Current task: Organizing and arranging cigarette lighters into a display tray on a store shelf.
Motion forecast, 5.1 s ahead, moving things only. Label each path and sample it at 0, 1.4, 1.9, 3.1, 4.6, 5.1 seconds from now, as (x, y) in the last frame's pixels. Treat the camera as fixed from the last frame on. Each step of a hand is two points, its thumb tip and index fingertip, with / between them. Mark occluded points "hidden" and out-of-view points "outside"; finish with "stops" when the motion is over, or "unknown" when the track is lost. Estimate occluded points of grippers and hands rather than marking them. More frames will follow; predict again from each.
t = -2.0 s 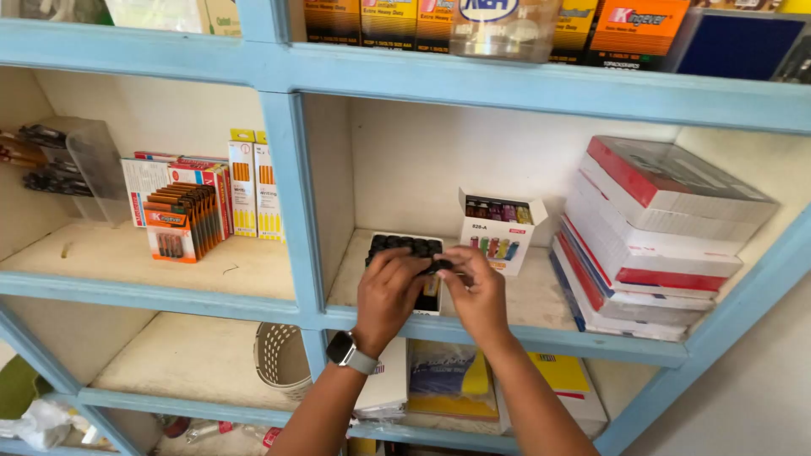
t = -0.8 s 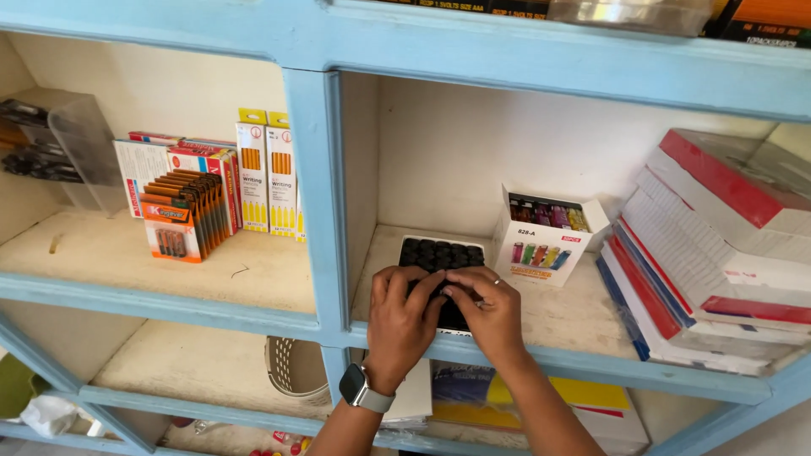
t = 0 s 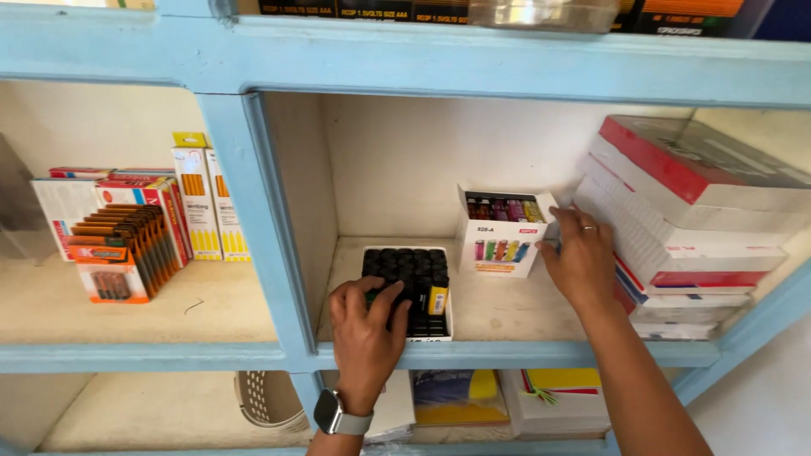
white display tray of black-topped lighters: (408, 289) (441, 292) (448, 297) stops
white cardboard lighter box: (503, 236) (543, 269) (546, 276) (566, 287) (546, 273) (546, 273)
black tray of colorful lighters: (503, 209) (550, 247) (554, 251) hidden (554, 249) (554, 249)
left hand: (403, 305)/(397, 283) (443, 321)/(405, 250) (462, 297)/(437, 227) (575, 265)/(563, 249) (457, 293)/(456, 288) (456, 292)/(455, 286)
right hand: (544, 244)/(555, 212) (539, 297)/(603, 258) (559, 310)/(599, 273) (549, 305)/(600, 265) (465, 294)/(466, 283) (466, 294)/(465, 282)

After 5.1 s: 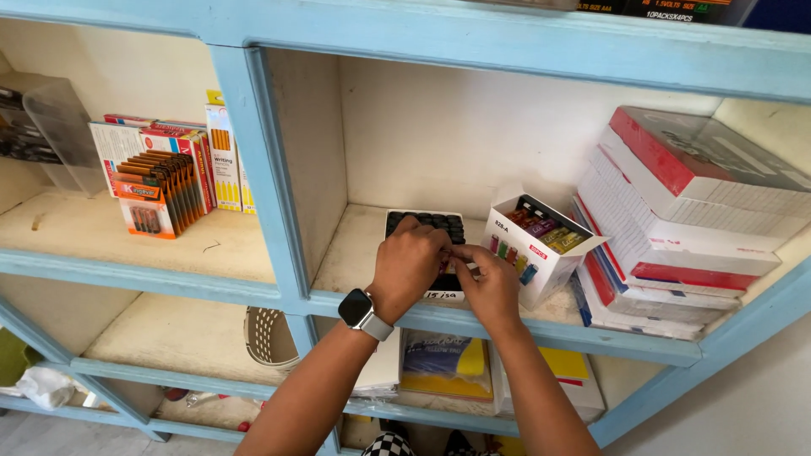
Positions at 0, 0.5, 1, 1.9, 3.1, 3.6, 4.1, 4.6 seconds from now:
white cardboard lighter box: (535, 250) (535, 250) (535, 250) (535, 250) (531, 265) (527, 265) (532, 262) (540, 270)
black tray of colorful lighters: (544, 227) (544, 227) (544, 227) (544, 227) hidden hidden (546, 237) (548, 273)
left hand: (444, 254)/(443, 249) (440, 251)/(442, 247) (436, 254)/(442, 246) (449, 304)/(439, 301) (541, 233)/(528, 221) (532, 222)/(526, 213) (519, 225)/(515, 214) (526, 278)/(512, 263)
right hand: (454, 259)/(455, 248) (453, 259)/(454, 248) (453, 261)/(453, 247) (452, 270)/(449, 250) (553, 236)/(551, 231) (543, 236)/(558, 220) (547, 278)/(558, 195) (555, 312)/(575, 238)

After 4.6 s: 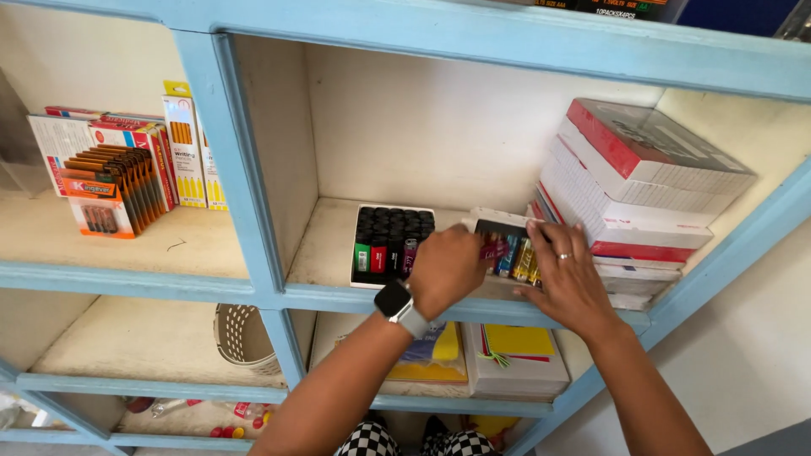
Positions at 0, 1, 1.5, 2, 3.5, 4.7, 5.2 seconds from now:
white cardboard lighter box: (502, 253) (506, 202) (524, 225) (515, 237) (496, 233) stops
black tray of colorful lighters: (509, 256) (512, 208) (526, 227) (524, 256) (492, 253) stops
purple lighter: hidden (499, 191) (525, 209) (528, 242) (407, 251) (425, 257) (427, 256)
left hand: (489, 262)/(476, 249) (495, 198)/(492, 185) (512, 216)/(517, 204) (509, 244)/(518, 235) (396, 241)/(400, 222) (421, 251)/(429, 244) (425, 248)/(427, 240)
right hand: (518, 293)/(533, 222) (476, 232)/(539, 210) (513, 234)/(526, 219) (501, 252)/(503, 232) (479, 248)/(479, 234) (431, 255)/(435, 236) (434, 253)/(435, 230)

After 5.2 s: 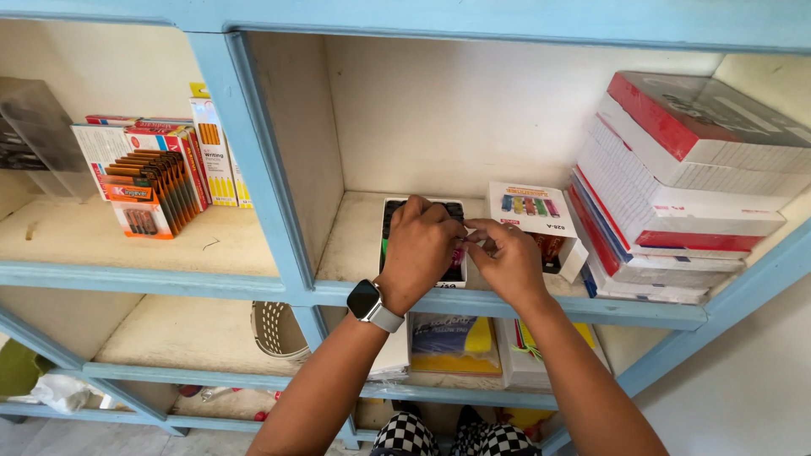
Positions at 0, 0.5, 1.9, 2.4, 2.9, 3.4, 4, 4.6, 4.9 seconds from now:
white cardboard lighter box: (533, 223) (533, 223) (542, 221) (546, 221) (551, 218) (553, 215) (543, 175) (547, 106) (429, 109)
black tray of colorful lighters: (547, 252) (547, 252) (571, 248) (572, 254) (563, 249) (578, 236) (582, 225) (548, 233) (544, 235)
left hand: (457, 241)/(459, 233) (460, 242)/(461, 233) (546, 227)/(545, 222) (555, 228)/(551, 221) (568, 185)/(518, 172) (578, 200)/(537, 181) (572, 157)/(520, 131) (589, 88)/(544, 42) (469, 96)/(430, 52)
right hand: (466, 246)/(467, 223) (467, 248)/(466, 223) (507, 272)/(519, 258) (514, 279)/(525, 277) (520, 281)/(529, 280) (513, 284)/(525, 262) (523, 288)/(527, 278) (509, 277)/(522, 279) (510, 275)/(524, 278)

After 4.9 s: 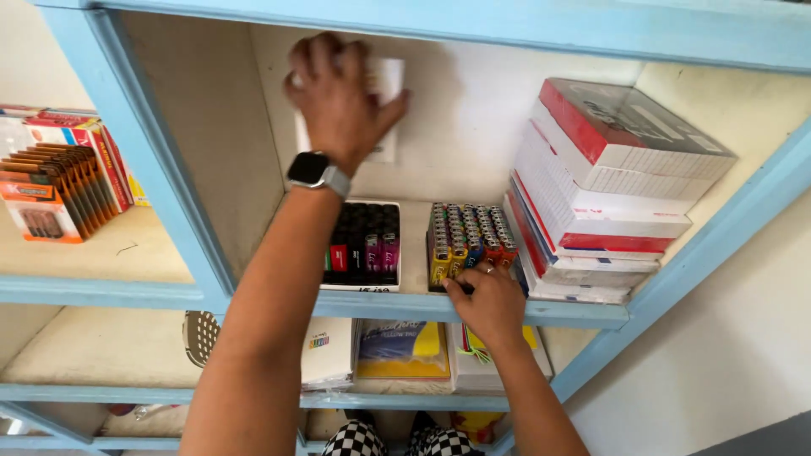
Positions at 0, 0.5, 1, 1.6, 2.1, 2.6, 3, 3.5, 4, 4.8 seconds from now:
white cardboard lighter box: (355, 109) (304, 141) (408, 108) (377, 159) (352, 178) stops
yellow lighter: (438, 266) (438, 266) (438, 266) (438, 266) (438, 266) (451, 275) (445, 272) (373, 259) (328, 267) (321, 264)
left hand: (401, 98)/(359, 49) (343, 120)/(298, 92) (371, 92)/(334, 86) (380, 180)/(369, 106) (405, 206)/(412, 189) (441, 270)/(445, 262) (447, 247)/(445, 240) (373, 246)/(378, 230) (317, 268)/(316, 248) (315, 268)/(313, 242)
right hand: (445, 283)/(460, 285) (444, 282)/(459, 285) (415, 202)/(476, 142) (396, 183)/(394, 173) (497, 241)/(493, 218) (461, 282)/(459, 259) (455, 254)/(456, 244) (387, 251)/(389, 232) (335, 265)/(335, 250) (334, 264)/(331, 247)

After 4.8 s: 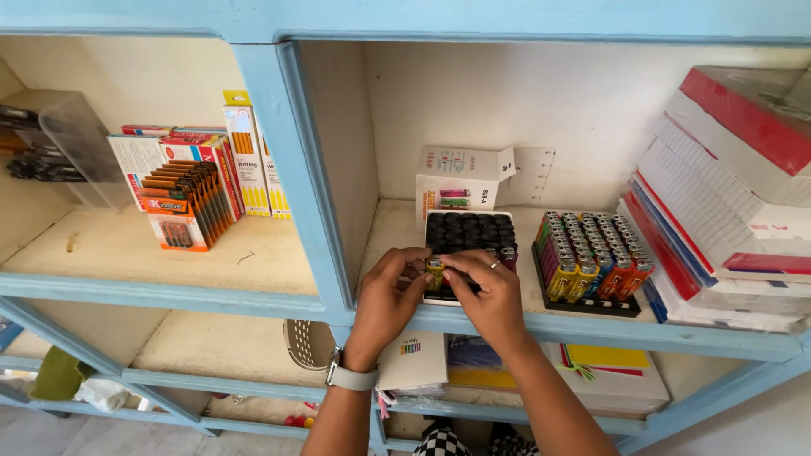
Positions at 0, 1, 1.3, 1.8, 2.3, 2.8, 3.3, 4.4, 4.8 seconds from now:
yellow lighter: (560, 281) (560, 281) (560, 281) (560, 281) (560, 281) (568, 285) (564, 277) (534, 283) (491, 296)
yellow lighter: (582, 282) (582, 282) (582, 282) (582, 282) (582, 282) (582, 282) hidden (562, 287) (564, 291)
left hand: (430, 278)/(427, 251) (426, 282)/(420, 240) (429, 287)/(403, 220) (427, 288)/(405, 218) (422, 284)/(398, 227) (561, 304)/(573, 277) (563, 288)/(574, 264) (538, 288)/(542, 269) (493, 302)/(494, 282)
right hand: (447, 273)/(445, 257) (445, 279)/(445, 262) (498, 312)/(511, 293) (492, 313)/(508, 304) (499, 328)/(507, 304) (597, 282)/(605, 263) (578, 285)/(587, 260) (573, 282)/(577, 265) (568, 284)/(569, 264)

